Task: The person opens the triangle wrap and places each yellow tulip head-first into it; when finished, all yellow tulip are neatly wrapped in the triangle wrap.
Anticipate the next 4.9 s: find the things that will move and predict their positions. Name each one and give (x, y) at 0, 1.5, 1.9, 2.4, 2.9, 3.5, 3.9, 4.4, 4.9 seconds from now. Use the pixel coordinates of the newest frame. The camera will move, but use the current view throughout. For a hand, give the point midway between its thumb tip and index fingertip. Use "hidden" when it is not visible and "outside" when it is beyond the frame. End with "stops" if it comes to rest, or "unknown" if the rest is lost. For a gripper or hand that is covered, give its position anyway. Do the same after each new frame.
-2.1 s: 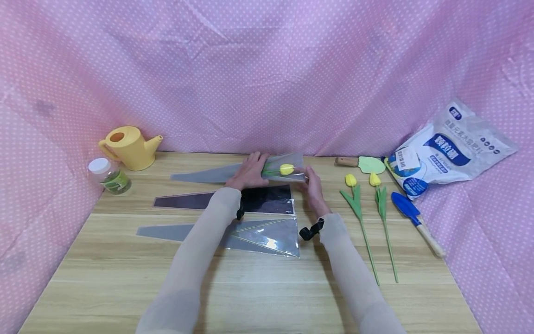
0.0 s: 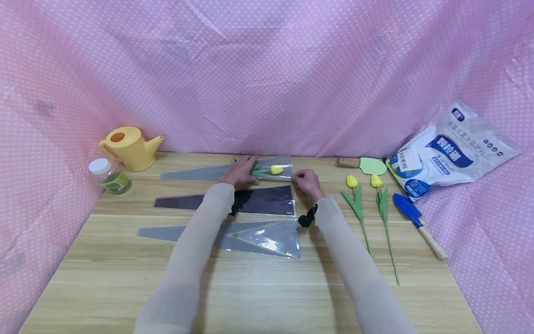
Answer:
left hand: (257, 169) (252, 176) (253, 193) (258, 207) (259, 213) (257, 214) unknown
right hand: (291, 178) (302, 190) (300, 197) (296, 202) (294, 202) (291, 202) (289, 199) (289, 196) (296, 188)

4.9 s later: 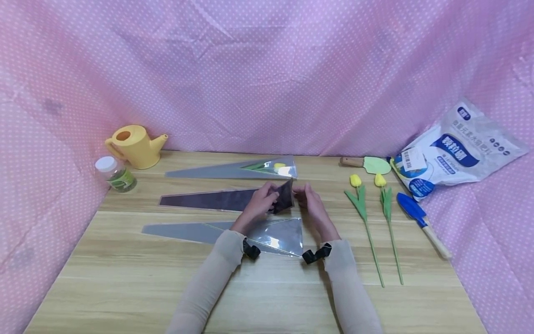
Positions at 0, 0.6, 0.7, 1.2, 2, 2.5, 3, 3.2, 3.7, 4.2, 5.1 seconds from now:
left hand: (276, 192) (279, 195) (280, 196) (278, 200) (275, 204) (274, 206) (275, 207) (275, 205) (273, 200) (272, 196) (275, 194)
right hand: (299, 187) (298, 182) (298, 182) (297, 181) (294, 182) (283, 182) (282, 184) (282, 184) (285, 186) (284, 187) (289, 193)

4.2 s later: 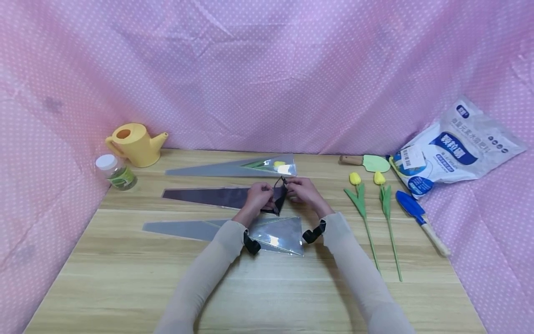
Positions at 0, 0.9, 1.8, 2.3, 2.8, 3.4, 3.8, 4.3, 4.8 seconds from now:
right hand: (284, 185) (289, 191) (297, 193) (297, 193) (294, 192) (311, 185) (340, 188) (363, 200) (367, 220)

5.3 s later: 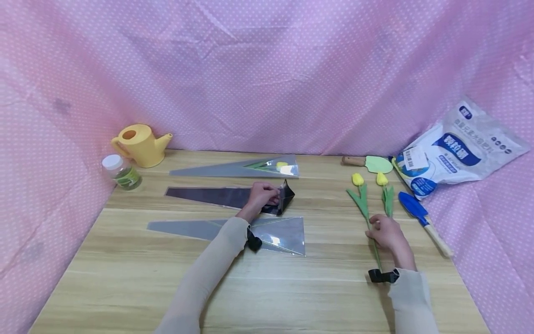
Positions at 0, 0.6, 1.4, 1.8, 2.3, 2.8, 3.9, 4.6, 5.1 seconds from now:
yellow tulip: (367, 215) (367, 214) (359, 213) (358, 208) (354, 206) (356, 204) (358, 189) (355, 187) (354, 185)
right hand: (370, 229) (370, 229) (361, 227) (354, 224) (352, 221) (352, 214) (345, 194) (343, 190) (338, 187)

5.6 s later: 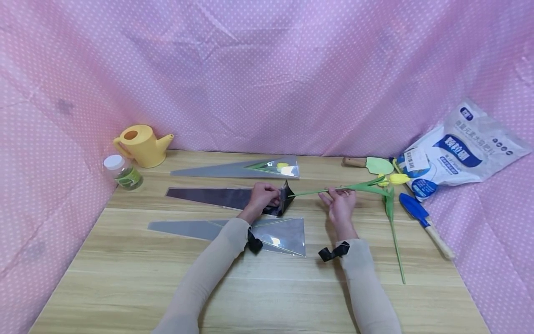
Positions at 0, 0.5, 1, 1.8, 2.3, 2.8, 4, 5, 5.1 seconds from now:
yellow tulip: (353, 187) (350, 186) (345, 186) (343, 185) (336, 184) (326, 186) (322, 187) (308, 190) (306, 190)
left hand: (278, 194) (281, 193) (283, 190) (282, 188) stops
right hand: (334, 187) (331, 188) (327, 187) (325, 186) (316, 187) (308, 189) (332, 184) (315, 185) (314, 186)

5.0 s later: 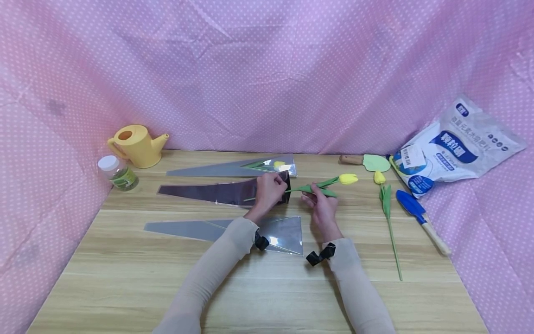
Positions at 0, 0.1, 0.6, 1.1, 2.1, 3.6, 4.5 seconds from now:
yellow tulip: (305, 188) (303, 188) (311, 186) (301, 188) (291, 189) (287, 188) (273, 189)
right hand: (311, 184) (310, 184) (317, 183) (308, 185) (297, 186) (304, 183) (294, 184)

